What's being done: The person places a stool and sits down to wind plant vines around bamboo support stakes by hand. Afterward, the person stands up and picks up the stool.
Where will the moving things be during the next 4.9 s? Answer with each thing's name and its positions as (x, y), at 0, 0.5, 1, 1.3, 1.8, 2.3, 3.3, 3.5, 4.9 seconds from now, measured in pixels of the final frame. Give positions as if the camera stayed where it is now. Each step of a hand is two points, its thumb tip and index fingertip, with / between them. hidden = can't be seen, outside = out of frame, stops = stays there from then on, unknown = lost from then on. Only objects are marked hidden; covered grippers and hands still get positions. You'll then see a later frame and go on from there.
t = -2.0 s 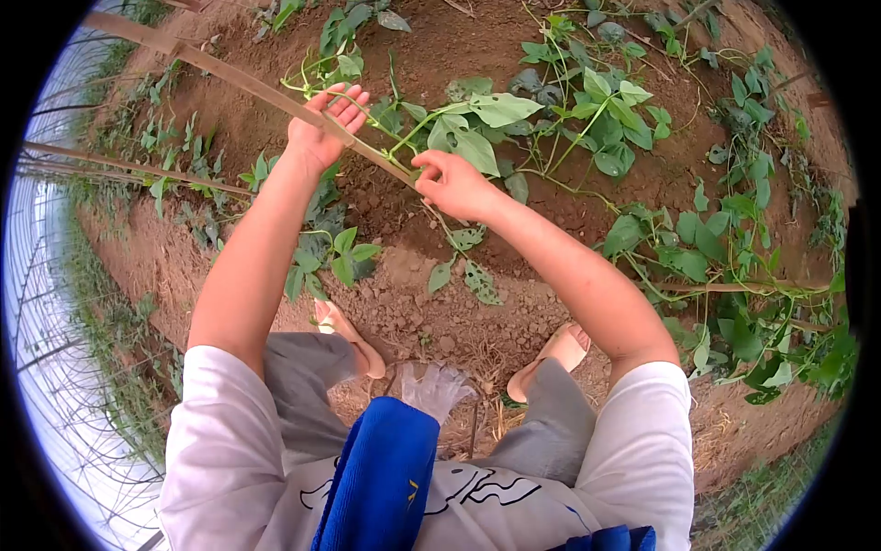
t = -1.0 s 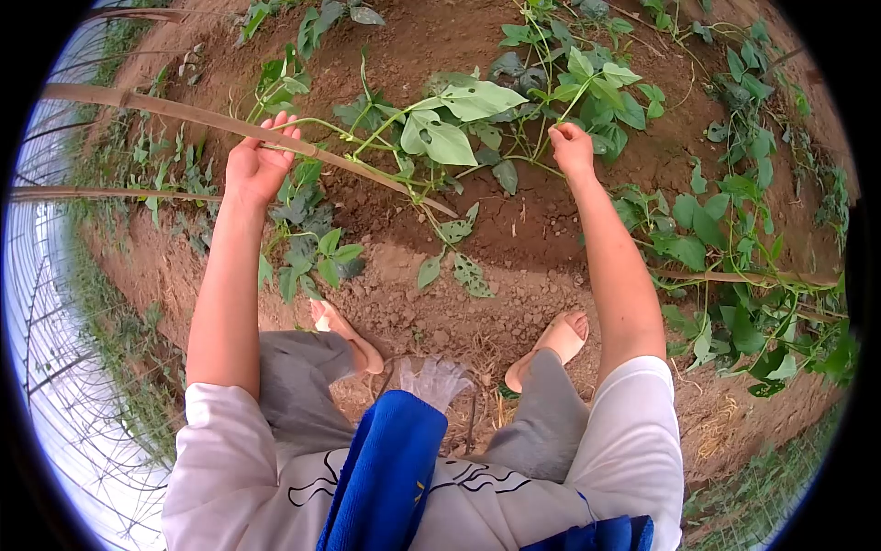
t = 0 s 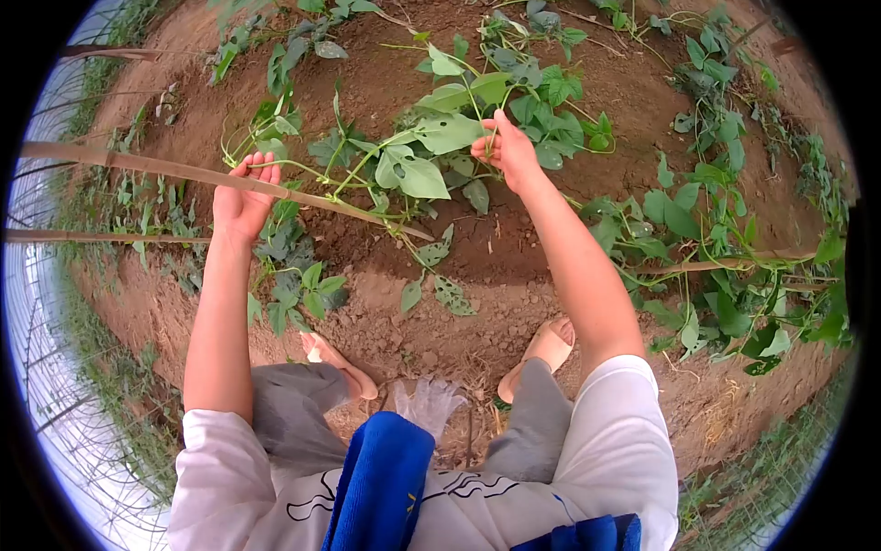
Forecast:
leafy green bean vine: (413, 149) (417, 151) (424, 146) (395, 152) (391, 127) (335, 127) (363, 126) (378, 125) (293, 176)
left hand: (243, 162)/(251, 155) (241, 160)/(252, 151) (243, 160)/(251, 156) (254, 153)/(262, 150) (271, 85)/(282, 81) (257, 93)/(262, 84) (289, 101)/(295, 97) (279, 107)/(284, 104) (230, 161)/(244, 153)
right hand: (491, 115)/(479, 130) (474, 149)/(470, 165) (490, 126)/(508, 142) (448, 142)/(473, 154) (407, 159)/(424, 166) (325, 162)/(334, 162) (391, 144)/(399, 145) (445, 153)/(445, 146) (349, 231)/(342, 205)

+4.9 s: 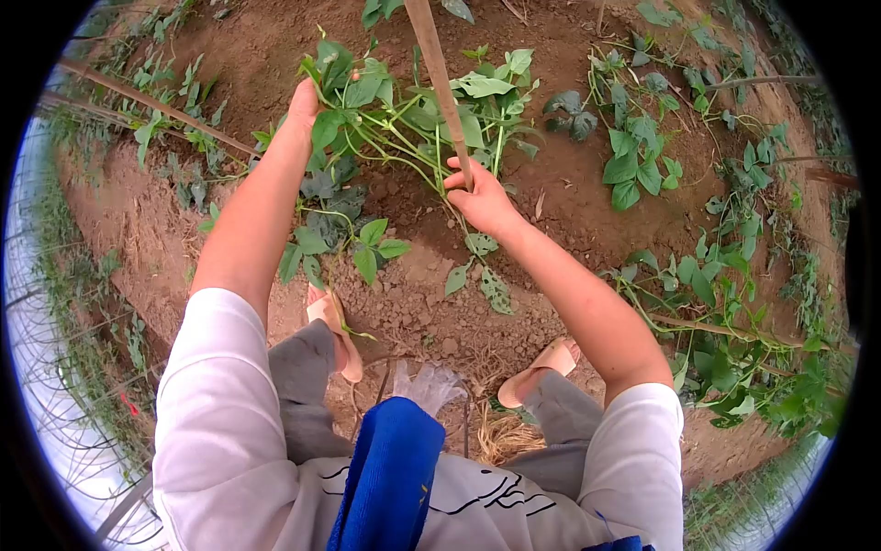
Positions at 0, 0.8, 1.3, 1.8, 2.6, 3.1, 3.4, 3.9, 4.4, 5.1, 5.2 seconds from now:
leafy green bean vine: (406, 113) (406, 115) (388, 117) (382, 118) (406, 110) (384, 103) (378, 107) (410, 125) (430, 118) (419, 111) (415, 111)
left hand: (329, 65)/(348, 64) (308, 86)/(323, 82) (316, 65)/(330, 64) (308, 65)/(332, 62) (337, 45)/(364, 38) (336, 47)/(364, 40) (335, 46)/(371, 48) (344, 47)/(360, 47) stops
right hand: (454, 197)/(449, 166) (412, 169)/(452, 141) (409, 180)/(426, 159) (410, 188)/(418, 177) (522, 188)/(487, 205) (353, 155)/(373, 118) (340, 180)/(349, 167) (474, 221)/(473, 205) (522, 124)/(516, 136) (507, 114)/(499, 108) (492, 127)/(495, 109)

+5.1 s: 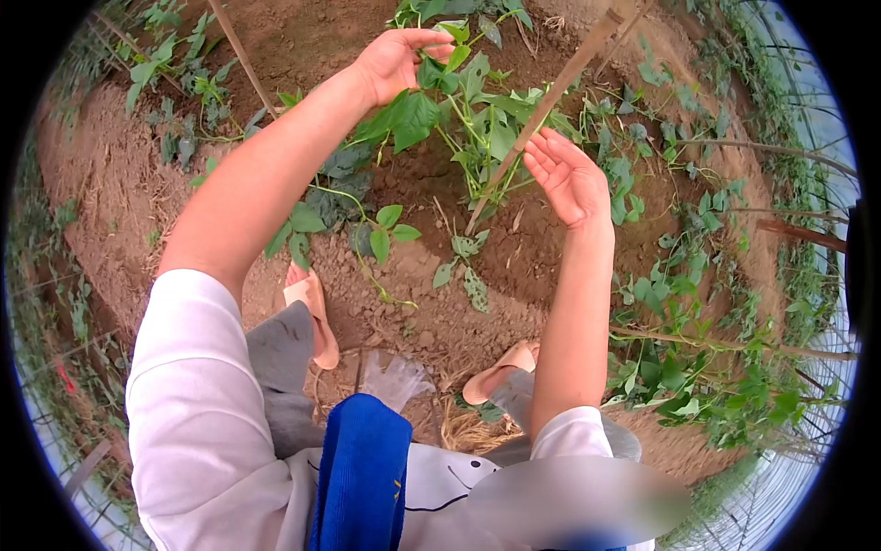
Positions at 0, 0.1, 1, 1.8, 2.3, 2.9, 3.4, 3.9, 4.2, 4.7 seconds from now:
leafy green bean vine: (479, 117) (476, 117) (468, 112) (465, 113) (453, 111) (454, 110) (455, 107) (450, 107) (454, 107) (456, 114)
left hand: (435, 36)/(444, 41) (435, 37)/(444, 42) (432, 37)/(443, 42) (436, 34)/(444, 40) (435, 36)/(443, 44) (433, 35)/(442, 44) (434, 34)/(444, 43) (440, 11)/(458, 43) stops
right hand: (555, 140)/(542, 133) (547, 147)/(542, 133) (516, 119)/(510, 116) (511, 129)/(519, 124) (521, 123)/(508, 103) (503, 111)/(502, 105) (506, 108)/(500, 99) (509, 81)/(488, 81) (501, 108)/(504, 117) (522, 124)/(536, 105)

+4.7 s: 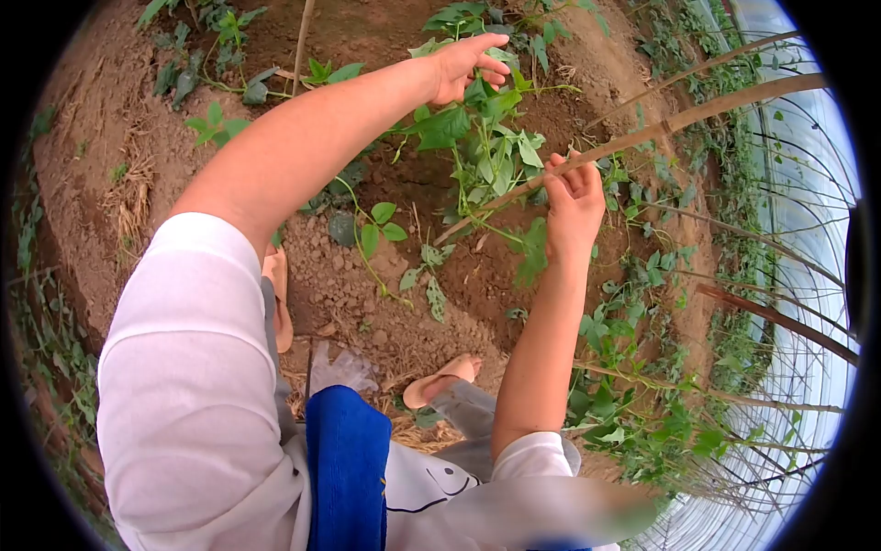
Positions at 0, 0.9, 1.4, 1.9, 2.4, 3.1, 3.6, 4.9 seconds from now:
leafy green bean vine: (491, 141) (492, 139) (487, 137) (488, 139) (493, 145) (498, 155) (517, 185) (565, 213)
left hand: (509, 44)/(505, 76) (508, 43)/(505, 74) (503, 39)/(508, 70) (503, 40)/(500, 72) (497, 39)/(501, 72) (498, 79)/(506, 106) (515, 133)/(518, 136) (553, 196)/(540, 202)
right hand: (550, 169)/(563, 156) (541, 154)/(545, 170) (540, 145)/(554, 145) (558, 180)/(563, 170) (586, 235)/(575, 226) (530, 189)/(529, 174) (544, 236)/(537, 222) (596, 268)/(575, 256)

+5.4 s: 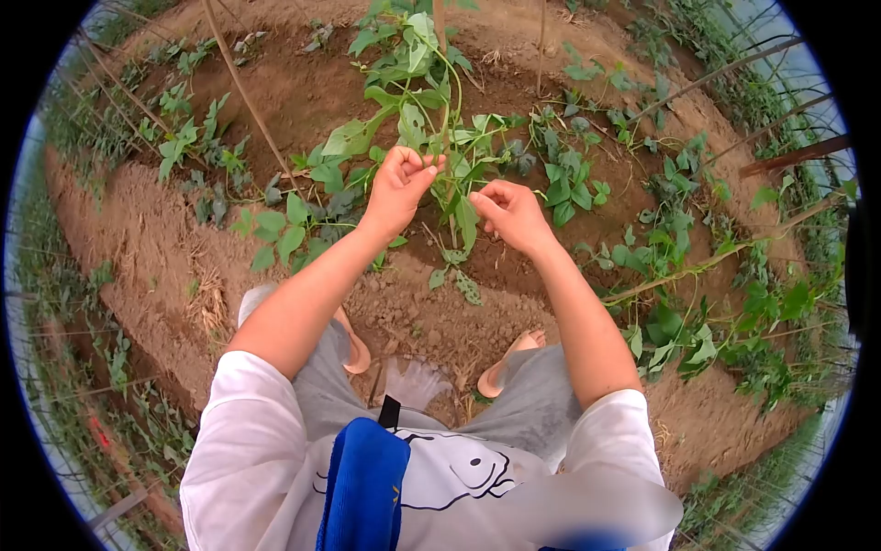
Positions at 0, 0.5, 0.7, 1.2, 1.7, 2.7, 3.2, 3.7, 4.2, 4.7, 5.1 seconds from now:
leafy green bean vine: (434, 138) (470, 136) (475, 137) (489, 146) (484, 139) (477, 165) (489, 134) (481, 118) (474, 114) (468, 106) (467, 111)
left hand: (433, 169)/(420, 166) (449, 182)/(441, 179) (457, 184)/(449, 176) (468, 195)/(465, 184) (456, 149)/(453, 142) (442, 167)/(467, 171) (425, 114)/(440, 97) (451, 137)/(440, 117) (429, 102)/(440, 110) (451, 81)/(470, 93) (443, 78)/(464, 98)
right hand: (474, 200)/(481, 208) (488, 166)/(489, 163) (490, 167)/(491, 157) (491, 171)/(488, 171) (509, 152)/(505, 155) (527, 136)/(519, 140) (536, 87)/(524, 90) (512, 49)/(506, 62) (501, 45)/(497, 54) (467, 21)/(452, 39) (483, 21)/(466, 39)

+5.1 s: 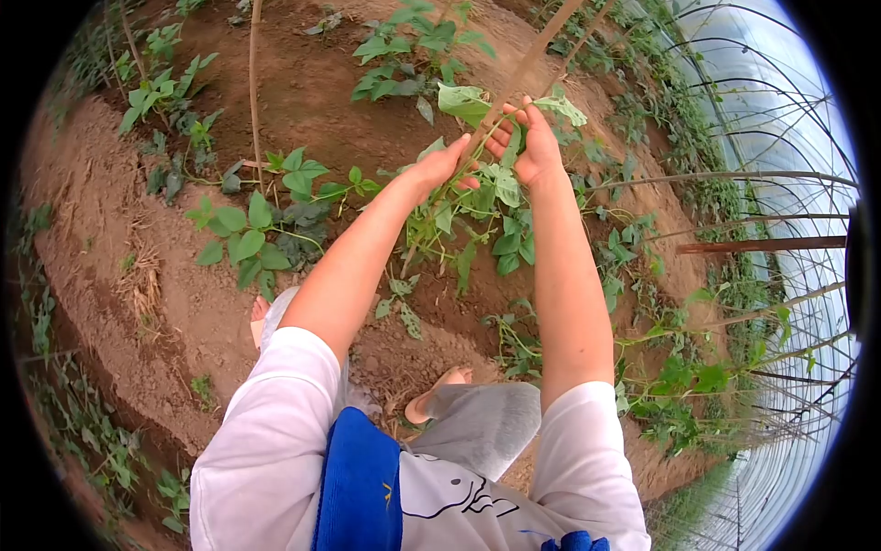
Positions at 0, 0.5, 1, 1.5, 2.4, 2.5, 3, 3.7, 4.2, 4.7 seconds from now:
leafy green bean vine: (479, 179) (480, 177) (482, 174) (485, 196) (491, 189) (490, 187) (480, 192) (482, 178) (484, 181) (477, 205)
left hand: (469, 140)/(478, 162) (470, 137)/(487, 146) (463, 129)/(474, 134) (463, 129)/(468, 130) (465, 125)/(467, 118) (466, 132)/(464, 115) (478, 145)/(489, 126) (484, 140)/(493, 109) (467, 125)/(468, 94) (484, 145)/(479, 105)
right hand: (528, 100)/(502, 107) (540, 108)/(503, 114) (566, 139)/(521, 126) (571, 225)/(541, 207) (618, 226)/(596, 207) (622, 217)/(605, 202) (505, 202)/(543, 172) (517, 120)/(512, 124) (530, 82)/(525, 81) (541, 212)/(535, 196)

